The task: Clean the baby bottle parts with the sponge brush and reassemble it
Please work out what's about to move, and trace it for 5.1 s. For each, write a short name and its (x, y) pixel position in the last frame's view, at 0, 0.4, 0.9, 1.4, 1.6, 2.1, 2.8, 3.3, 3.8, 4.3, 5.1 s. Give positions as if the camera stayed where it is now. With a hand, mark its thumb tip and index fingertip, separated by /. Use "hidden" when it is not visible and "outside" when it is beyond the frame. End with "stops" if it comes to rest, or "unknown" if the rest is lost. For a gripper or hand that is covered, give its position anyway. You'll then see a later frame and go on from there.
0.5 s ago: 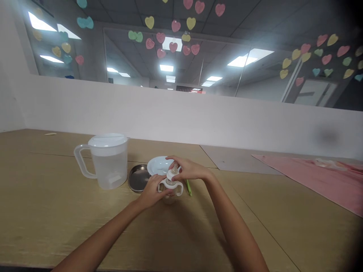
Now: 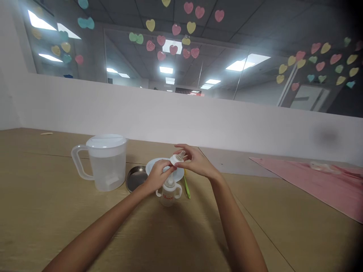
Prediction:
white bottle collar ring: (175, 159) (182, 150) (177, 155) (172, 159) (169, 160) (168, 159) (168, 160) (168, 160) (169, 158) (156, 171) (158, 173)
clear silicone nipple: (180, 156) (189, 149) (183, 153) (176, 157) (173, 156) (173, 157) (173, 157) (174, 158) (176, 158) (172, 173) hidden
clear straw with white weight: (171, 173) (169, 158) (167, 173) hidden hidden hidden hidden hidden hidden hidden (165, 172)
left hand: (176, 165)/(177, 168) (171, 158)/(172, 160) (169, 174)/(169, 176) (170, 170)/(174, 156) (176, 167)/(178, 153) (174, 163)/(176, 151) (175, 162)/(179, 154) (176, 165)/(179, 155) (173, 164)/(174, 154) (158, 172)/(159, 166) (129, 128)/(130, 124)
right hand: (177, 163)/(175, 146) (183, 153)/(184, 142) (177, 158)/(177, 150) (172, 163)/(173, 153) (170, 162)/(172, 153) (173, 159)/(172, 155) (174, 160)/(171, 155) (177, 159)/(172, 156) (176, 158)/(174, 156) (172, 177)/(172, 176) (173, 171)/(169, 170)

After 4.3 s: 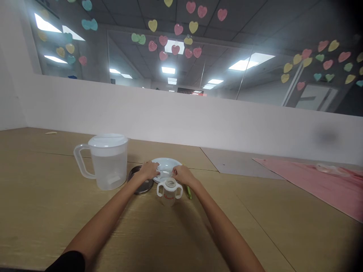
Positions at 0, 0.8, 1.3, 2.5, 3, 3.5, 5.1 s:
translucent plastic pitcher: (109, 162) (109, 162) hidden (134, 159) (135, 158) (139, 157) hidden
left hand: (160, 172)/(160, 166) (130, 128)/(132, 123) unknown
right hand: (173, 178)/(173, 176) (174, 171)/(170, 170) (191, 166)/(188, 167) (197, 179)/(193, 180) (196, 181)/(193, 182) stops

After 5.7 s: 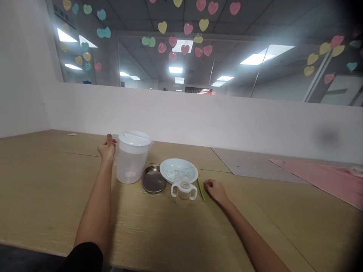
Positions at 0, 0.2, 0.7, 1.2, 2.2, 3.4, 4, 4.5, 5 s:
yellow sponge brush with green handle: (200, 184) (200, 184) (200, 184) (200, 184) (204, 167) (201, 161) (195, 166) (196, 164) (191, 169)
clear straw with white weight: (179, 172) (179, 172) (179, 172) (179, 172) hidden (181, 162) (181, 158) stops
left hand: (108, 133)/(115, 142) (108, 135)/(114, 144) (104, 140)/(112, 148) (89, 137)/(97, 135) (184, 176)/(184, 176) (183, 160)/(183, 162) (182, 156)/(184, 160) (182, 155)/(183, 158) (182, 154)/(180, 152)
right hand: (208, 185)/(205, 187) (207, 185)/(204, 187) (204, 181)/(204, 189) (199, 187)/(201, 191) (207, 176)/(203, 178) (205, 173)/(204, 173) (201, 176)/(198, 173) (202, 175)/(200, 173) (197, 179)/(194, 177)

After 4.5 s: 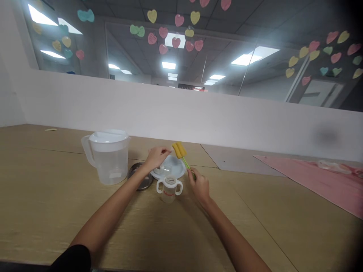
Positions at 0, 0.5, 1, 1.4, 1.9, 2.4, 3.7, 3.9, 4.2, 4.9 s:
yellow sponge brush with green handle: (184, 159) (178, 165) (181, 162) (175, 171) (183, 160) (182, 161) (181, 163) (181, 163) (184, 160) (184, 160)
clear straw with white weight: (168, 153) (167, 152) (164, 150) (163, 151) (154, 147) (134, 172) hidden hidden hidden hidden
clear bottle cap: hidden hidden hidden hidden hidden hidden (168, 167) (168, 167) (165, 157) (172, 147)
left hand: (170, 151)/(171, 153) (170, 150)/(168, 148) (168, 146)/(170, 145) (167, 145)/(171, 147) (158, 144)/(156, 143) (142, 165)/(141, 163) (166, 171)/(169, 164) (165, 173)/(170, 163) (165, 161)/(166, 149) (169, 142)/(168, 140)
right hand: (189, 170)/(187, 168) (184, 174)/(182, 172) (187, 171)/(184, 170) (183, 176)/(182, 176) (189, 169)/(187, 169) (189, 170)/(187, 170) (187, 171)/(186, 171) (187, 171)/(186, 171) (190, 170)/(189, 170) (191, 171)/(190, 170)

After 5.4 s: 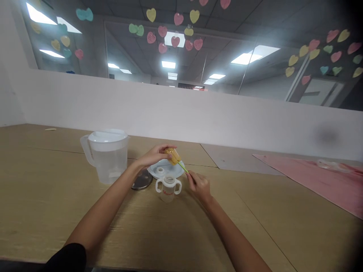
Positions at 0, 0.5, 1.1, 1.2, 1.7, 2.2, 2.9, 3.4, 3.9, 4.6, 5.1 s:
clear silicone nipple: hidden hidden hidden hidden hidden hidden hidden (169, 149) (169, 149) (147, 162) (139, 175)
clear bottle cap: (172, 154) (167, 155) (150, 147) (144, 151) (140, 170) stops
left hand: (173, 155)/(177, 147) (171, 147)/(163, 157) (150, 150)/(155, 142) (143, 155)/(149, 147) (142, 173)/(143, 168) (143, 168)/(144, 162) (166, 169)/(168, 168) (169, 153)/(168, 152) (167, 146)/(168, 145) (146, 157)/(148, 155) (138, 176)/(138, 173)

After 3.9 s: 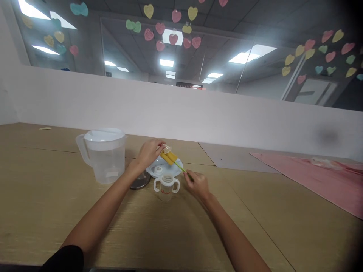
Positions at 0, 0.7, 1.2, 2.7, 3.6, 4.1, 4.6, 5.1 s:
yellow sponge brush with green handle: (176, 165) (185, 159) (183, 160) (181, 162) (181, 161) (179, 163) (179, 160) (182, 158)
white bottle collar ring: (158, 169) (158, 169) (158, 169) (170, 151) (170, 146) (165, 149) (162, 150) (148, 163)
clear silicone nipple: (167, 149) (145, 161) (137, 175) hidden hidden hidden (138, 179) (138, 179)
left hand: (165, 145)/(166, 144) (144, 156)/(147, 155) (136, 176)/(136, 173) (170, 151)/(169, 153) (167, 145)/(168, 143) (169, 151)/(167, 146) (168, 153)/(163, 147) (149, 165)/(144, 161)

